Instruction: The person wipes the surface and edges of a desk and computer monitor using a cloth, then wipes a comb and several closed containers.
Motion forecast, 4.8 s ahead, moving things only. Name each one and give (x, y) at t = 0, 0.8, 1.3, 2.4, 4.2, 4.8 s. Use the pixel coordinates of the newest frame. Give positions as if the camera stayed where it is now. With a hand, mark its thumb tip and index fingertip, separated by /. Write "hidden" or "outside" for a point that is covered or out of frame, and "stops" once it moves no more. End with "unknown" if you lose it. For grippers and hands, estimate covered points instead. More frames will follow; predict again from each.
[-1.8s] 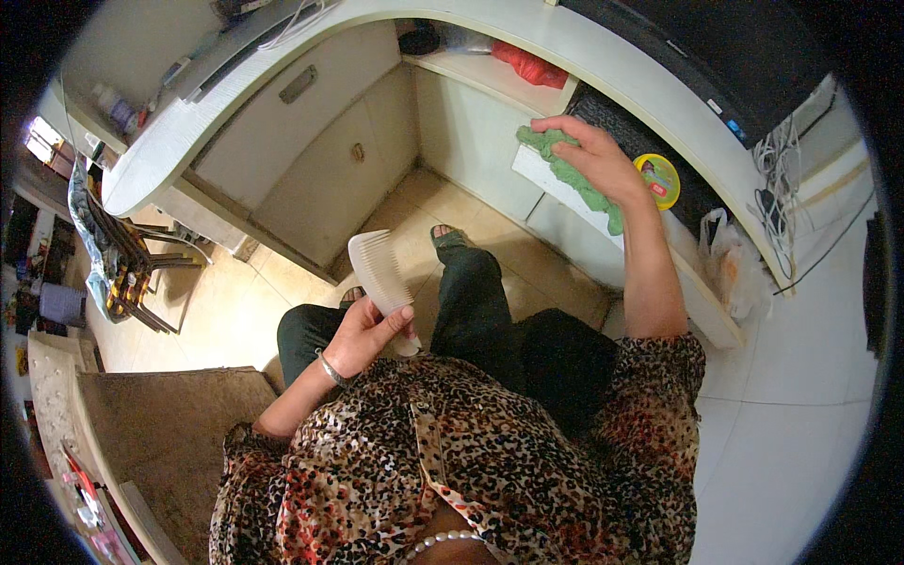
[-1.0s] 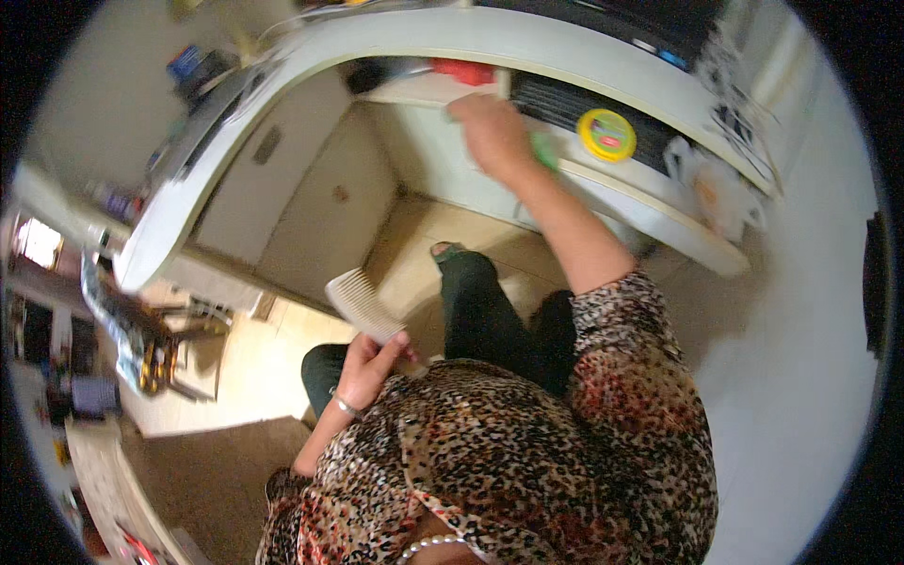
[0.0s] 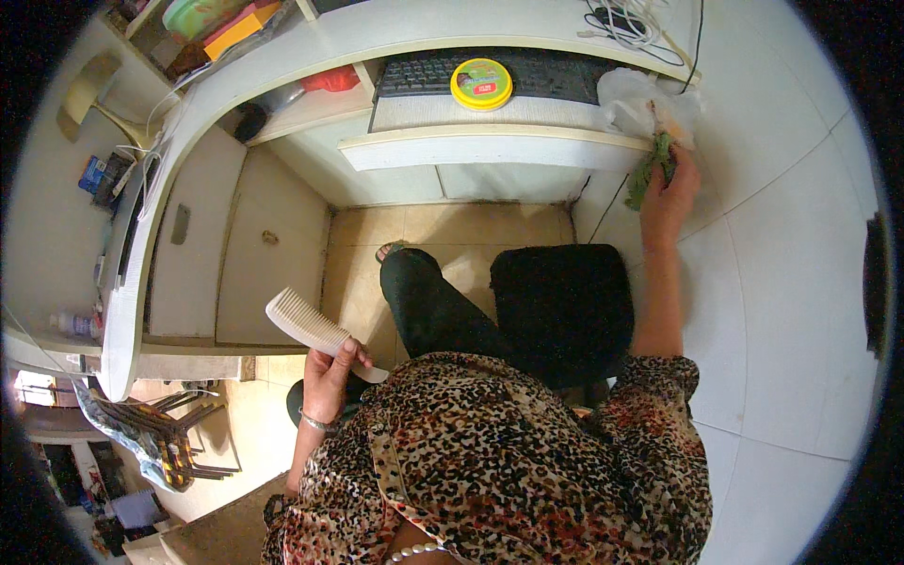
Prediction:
green cleaning cloth: (648, 169) (413, 358) (642, 105) (495, 51) (302, 82) (355, 50)
white comb: (316, 329) (297, 316) hidden hidden hidden hidden
white sliding keyboard tray: (494, 141) (529, 124) stops
left hand: (350, 341)/(355, 351) (335, 333)/(348, 316) (273, 327)/(262, 302) (162, 303)/(135, 281) (167, 308)/(140, 285) (164, 310)/(140, 288)
right hand: (656, 162)/(665, 144) (373, 355)/(365, 336) (555, 86)/(556, 84) (448, 13)/outside (289, 56)/(290, 52) (361, 39)/(343, 35)

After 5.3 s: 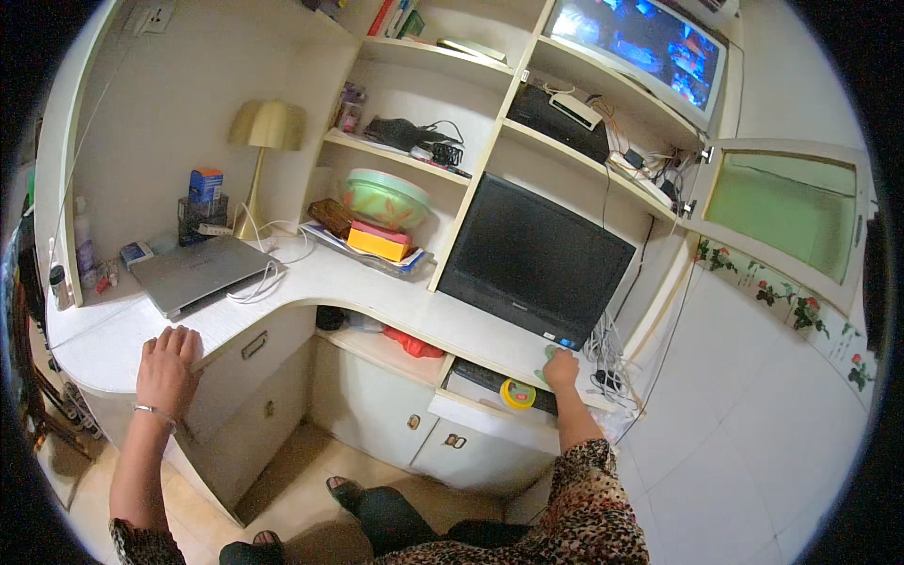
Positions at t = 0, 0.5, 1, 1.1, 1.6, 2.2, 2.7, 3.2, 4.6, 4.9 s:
green cleaning cloth: (547, 363) (430, 319) (356, 286) (347, 278) (278, 272) (276, 344) (289, 344) (283, 318) (260, 370) (189, 457)
left hand: (194, 371)/(189, 332) (187, 371)/(182, 334) (188, 368)/(190, 330) (190, 367)/(190, 329) (187, 365)/(189, 328) (185, 369)/(188, 328) (180, 367)/(188, 325) (172, 375)/(181, 331) (186, 363)/(192, 326) (184, 364)/(187, 326)
right hand: (553, 361)/(553, 355) (436, 313)/(432, 307) (356, 270)/(350, 263) (349, 269)/(341, 260) (283, 292)/(275, 269) (268, 358)/(279, 338) (280, 345)/(287, 344) (285, 328)/(294, 307) (259, 363)/(272, 352) (189, 468)/(190, 443)

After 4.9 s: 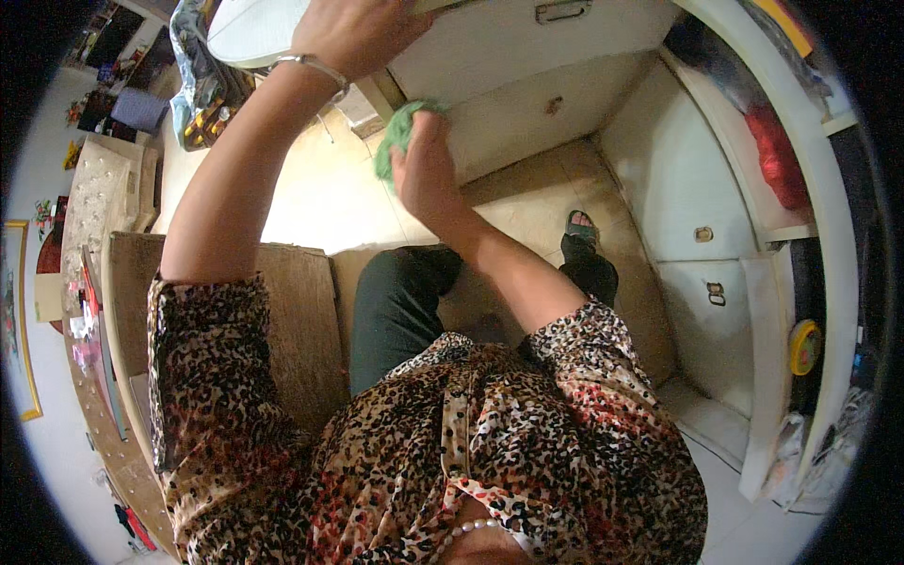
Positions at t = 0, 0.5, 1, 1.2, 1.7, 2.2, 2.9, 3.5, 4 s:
green cleaning cloth: (401, 134) (454, 123) (375, 142) (321, 151) (237, 214) (124, 283) (134, 263) (151, 378) outside
left hand: (422, 9)/outside (461, 12)/outside (174, 274)/(140, 255) (158, 358)/(150, 362) (161, 329)/(157, 352) (194, 280)/(173, 302) (197, 435)/(178, 440) (177, 376)/(140, 373) (238, 564)/outside
right hand: (395, 148)/(411, 118) (454, 112)/(463, 82) (370, 125)/(363, 110) (304, 121)/(299, 116) (188, 182)/(195, 202) (102, 292)/(84, 283) (139, 273)/(128, 256) (110, 345)/(110, 334) (126, 292)/(138, 278)

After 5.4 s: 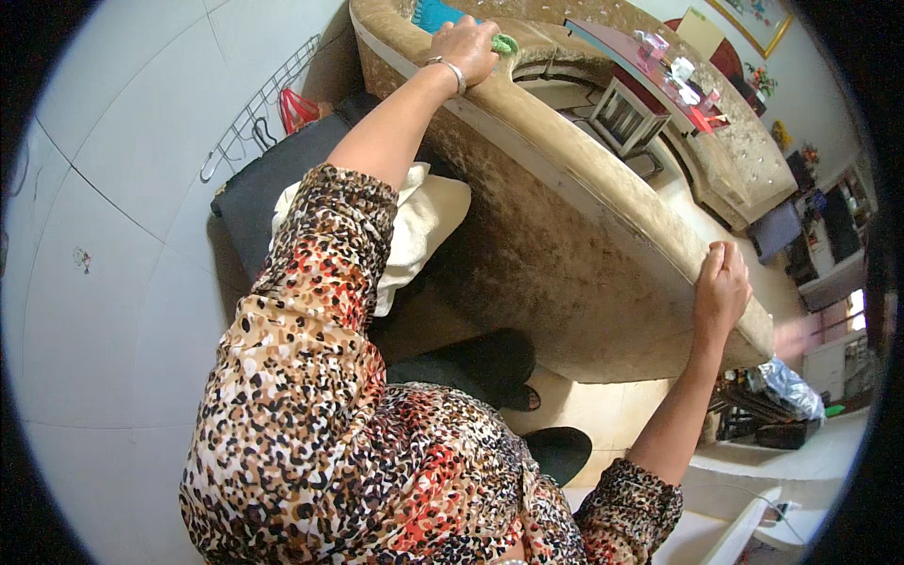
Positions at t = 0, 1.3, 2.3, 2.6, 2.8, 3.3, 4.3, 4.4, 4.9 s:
green cleaning cloth: (501, 45) (462, 35) (757, 289) (693, 215) (748, 249) (755, 262) (542, 420) (539, 418) (513, 396)
cream towel: (412, 223) (412, 223) (412, 223) (412, 223) (412, 223) (392, 237) (546, 116) (558, 118) (807, 310)
left hand: (491, 48)/(492, 32) (452, 40)/(457, 20) (678, 218)/(665, 208) (670, 207)/(654, 198) (682, 224)/(663, 209) (386, 230)/(392, 178) (531, 90)/(533, 65) (535, 87)/(540, 68) (780, 246)/(805, 244)
right hand: (721, 246)/(717, 251) (727, 259)/(722, 262) (758, 282)/(760, 269) (693, 203)/(710, 194) (755, 233)/(763, 233) (765, 252)/(769, 247) (542, 417)/(539, 415) (540, 412)/(536, 412) (516, 392)/(521, 382)

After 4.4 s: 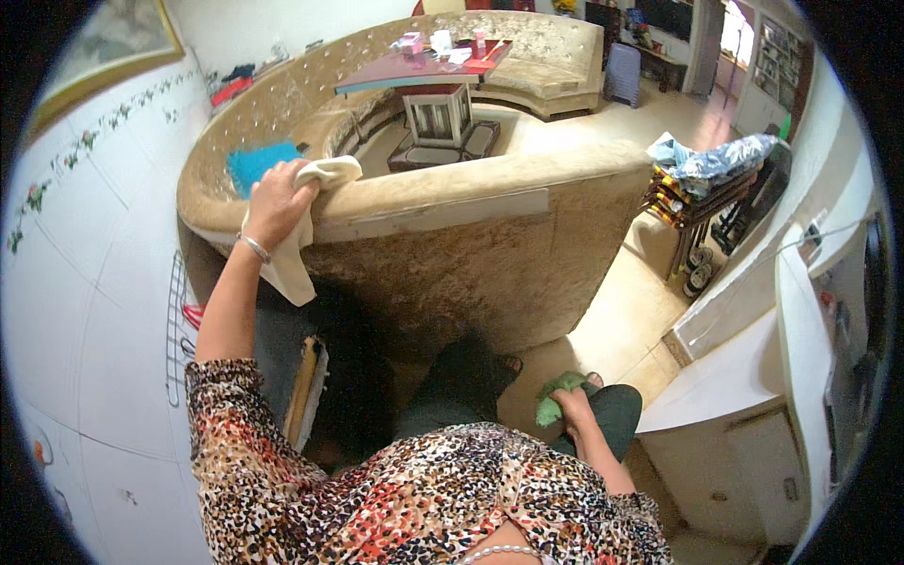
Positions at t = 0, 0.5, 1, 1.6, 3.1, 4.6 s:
green cleaning cloth: (559, 395) (521, 398) (512, 406) (527, 411) (568, 396) (615, 180)
cream towel: (301, 212) (593, 109) (608, 130) (594, 134) (238, 186) (468, 131)
left hand: (312, 184)/(307, 167) (568, 91)/(584, 62) (566, 97)/(570, 62) (557, 142)/(566, 127) (259, 182)/(240, 183) (405, 153)/(390, 122)
right hand: (554, 391)/(553, 393) (518, 394)/(519, 383) (508, 407)/(509, 397) (523, 410)/(527, 402) (567, 404)/(569, 398) (612, 175)/(632, 167)

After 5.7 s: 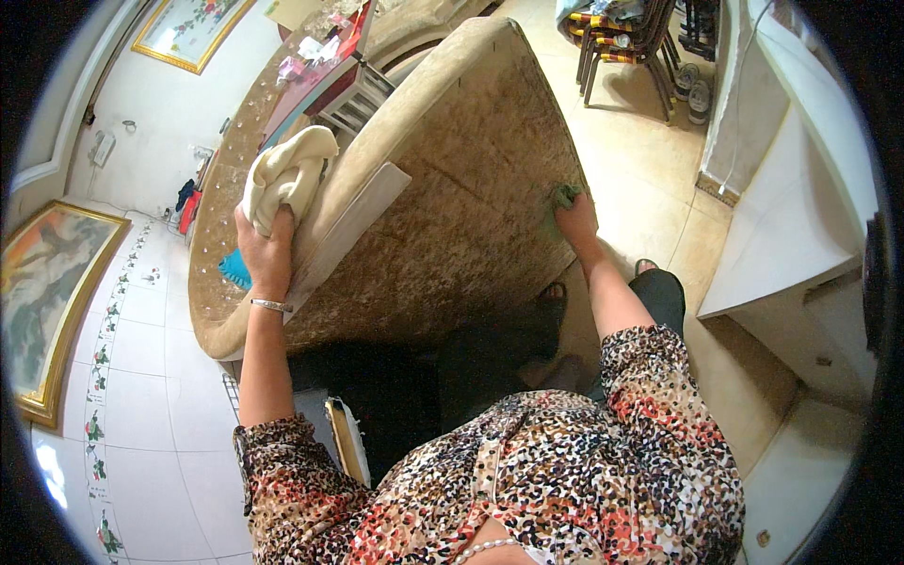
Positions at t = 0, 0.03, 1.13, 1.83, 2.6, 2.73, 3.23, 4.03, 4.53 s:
green cleaning cloth: (565, 199) (564, 201) (456, 133) (513, 198) (465, 205) (494, 227) (484, 168) (605, 273) (615, 269)
cream towel: (287, 172) (288, 172) (299, 162) (303, 159) (301, 161) (300, 163) (291, 169) (231, 245) (261, 413)
left hand: (283, 209)/(262, 192) (283, 209)/(262, 192) (298, 198)/(272, 180) (304, 190)/(277, 173) (302, 193)/(277, 175) (300, 192)/(274, 174) (289, 201)/(267, 184) (174, 239)/(165, 218) (237, 422)/(233, 413)
right hand: (562, 204)/(574, 188) (557, 200)/(571, 182) (471, 157)/(469, 115) (509, 188)/(519, 148) (485, 213)/(470, 182) (518, 229)/(508, 200) (491, 177)/(488, 142) (596, 256)/(602, 250) (607, 259)/(606, 252)

